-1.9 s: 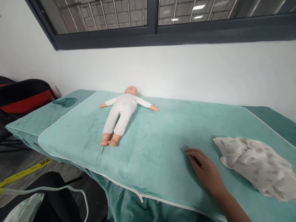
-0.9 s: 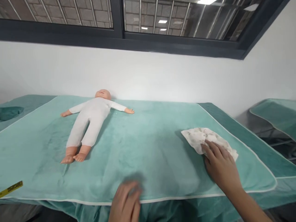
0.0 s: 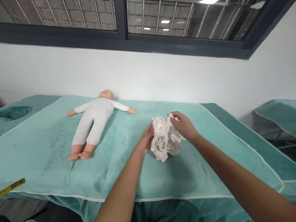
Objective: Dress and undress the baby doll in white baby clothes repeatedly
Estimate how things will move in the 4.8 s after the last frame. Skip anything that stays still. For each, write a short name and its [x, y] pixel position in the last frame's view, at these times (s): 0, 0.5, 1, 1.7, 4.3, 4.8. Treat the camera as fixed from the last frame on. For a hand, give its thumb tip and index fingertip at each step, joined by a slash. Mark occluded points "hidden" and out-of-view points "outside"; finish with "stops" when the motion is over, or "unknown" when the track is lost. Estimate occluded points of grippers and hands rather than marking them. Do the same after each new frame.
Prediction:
white baby wrap shirt: [164, 139] [162, 132] [167, 139] [171, 133] [149, 148] [200, 137]
white patterned baby pants: [174, 139] [175, 133] [181, 144] [238, 155] [274, 182] [274, 182]
left hand: [158, 129]/[156, 121] [161, 135]/[159, 122] [162, 135]/[160, 128] [161, 137]/[157, 128] [149, 138]/[153, 132] [183, 112]/[186, 106]
right hand: [172, 117]/[170, 117] [156, 148]/[156, 138] [176, 138]/[175, 142] [218, 151]/[209, 147] [178, 164]/[174, 168] unknown

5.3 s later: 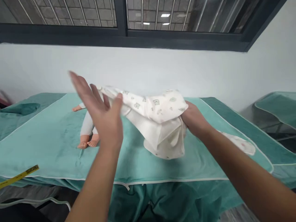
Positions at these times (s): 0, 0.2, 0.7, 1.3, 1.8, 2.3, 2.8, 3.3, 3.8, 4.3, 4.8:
white baby wrap shirt: [157, 120] [172, 140] [162, 138] [164, 138] [164, 138] [165, 136] [160, 122] [163, 141] [155, 148] [153, 126] [153, 121]
left hand: [123, 97]/[79, 67] [165, 129]/[170, 110] [141, 120]/[144, 120] [150, 129]/[156, 119] [155, 110]/[158, 107] [156, 95]/[161, 96] [123, 105]/[133, 104] [126, 116]/[126, 116] [127, 130]/[121, 135] [134, 108]/[128, 109] [146, 113]/[146, 112]
right hand: [173, 109]/[169, 107] [162, 117]/[162, 116] [168, 127]/[154, 119] [169, 114]/[162, 112] [165, 107]/[160, 109] [172, 102]/[167, 102] [191, 109]/[180, 106] [191, 117]/[185, 120] [180, 128]/[178, 131] [170, 110]/[171, 113] [158, 110]/[156, 108]

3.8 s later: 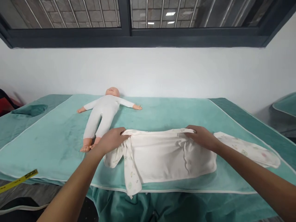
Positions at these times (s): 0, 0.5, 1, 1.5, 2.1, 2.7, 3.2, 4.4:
white baby wrap shirt: [160, 155] [157, 130] [158, 124] [155, 121] [155, 122] [155, 120] [152, 121] [154, 122]
left hand: [129, 134]/[123, 139] [137, 110]/[131, 111] [150, 115]/[150, 114] [151, 111]/[149, 104] [151, 113]/[149, 109] [152, 125]/[149, 119] [133, 138]/[139, 135] [123, 134]/[122, 129]
right hand: [187, 133]/[185, 136] [176, 113]/[177, 116] [163, 113]/[160, 109] [158, 113]/[162, 106] [158, 114]/[161, 109] [158, 128]/[160, 121] [172, 133]/[168, 133] unknown

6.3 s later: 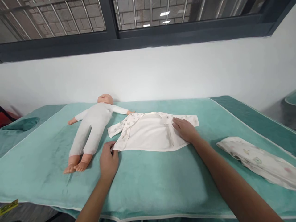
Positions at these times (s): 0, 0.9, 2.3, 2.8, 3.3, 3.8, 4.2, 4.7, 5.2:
white baby wrap shirt: [151, 131] [145, 131] [150, 130] [149, 129] [147, 132] [144, 134] [147, 134] stops
left hand: [115, 148]/[115, 143] [123, 150]/[127, 146] [114, 125]/[114, 118] [115, 127]/[118, 120] [126, 143]/[130, 143] [128, 146]/[126, 153] stops
right hand: [175, 125]/[172, 121] [154, 152]/[154, 151] [132, 128]/[131, 125] [129, 131]/[129, 123] [137, 129]/[143, 121] [151, 138]/[156, 128] [176, 157]/[170, 149] [179, 149]/[177, 154] [154, 136]/[154, 129]

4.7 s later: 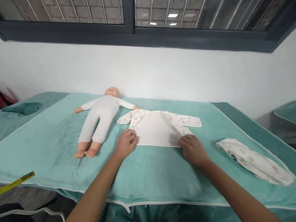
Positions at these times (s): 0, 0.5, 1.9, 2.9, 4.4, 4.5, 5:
left hand: [138, 137]/[135, 144] [137, 137]/[135, 143] [132, 138]/[136, 133] [116, 133]/[116, 128] [132, 141]/[136, 143] [131, 141]/[135, 142] [91, 122]/[89, 116]
right hand: [183, 145]/[181, 149] [161, 131]/[160, 125] [143, 118]/[145, 118] [140, 123]/[137, 115] [137, 139]/[137, 129] [136, 145]/[134, 134] [118, 120]/[119, 113]

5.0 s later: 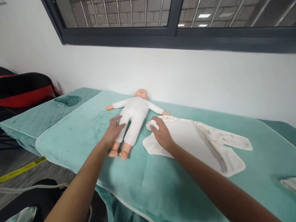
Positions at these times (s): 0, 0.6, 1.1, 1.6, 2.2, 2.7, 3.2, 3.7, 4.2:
baby doll: [136, 110] [136, 110] [142, 104] [190, 125] [199, 136] [201, 131] [204, 128] [205, 133] [202, 135]
white baby wrap shirt: [191, 141] [191, 141] [191, 141] [191, 141] [191, 141] [172, 147] [173, 146] stops
left hand: [124, 123]/[122, 116] [129, 107]/[134, 114] [129, 110]/[135, 107] [179, 132]/[181, 128] [181, 133]/[183, 137] [170, 132]/[176, 130] [160, 124]/[161, 125] [168, 123]/[166, 123] [158, 130]/[157, 121]
right hand: [151, 126]/[151, 118] [140, 95]/[142, 101] [144, 89]/[146, 95] [185, 103]/[187, 112] [191, 111]/[194, 117] [164, 121]/[163, 118] [165, 125]/[167, 125] [165, 124]/[167, 122] [226, 126]/[225, 135]

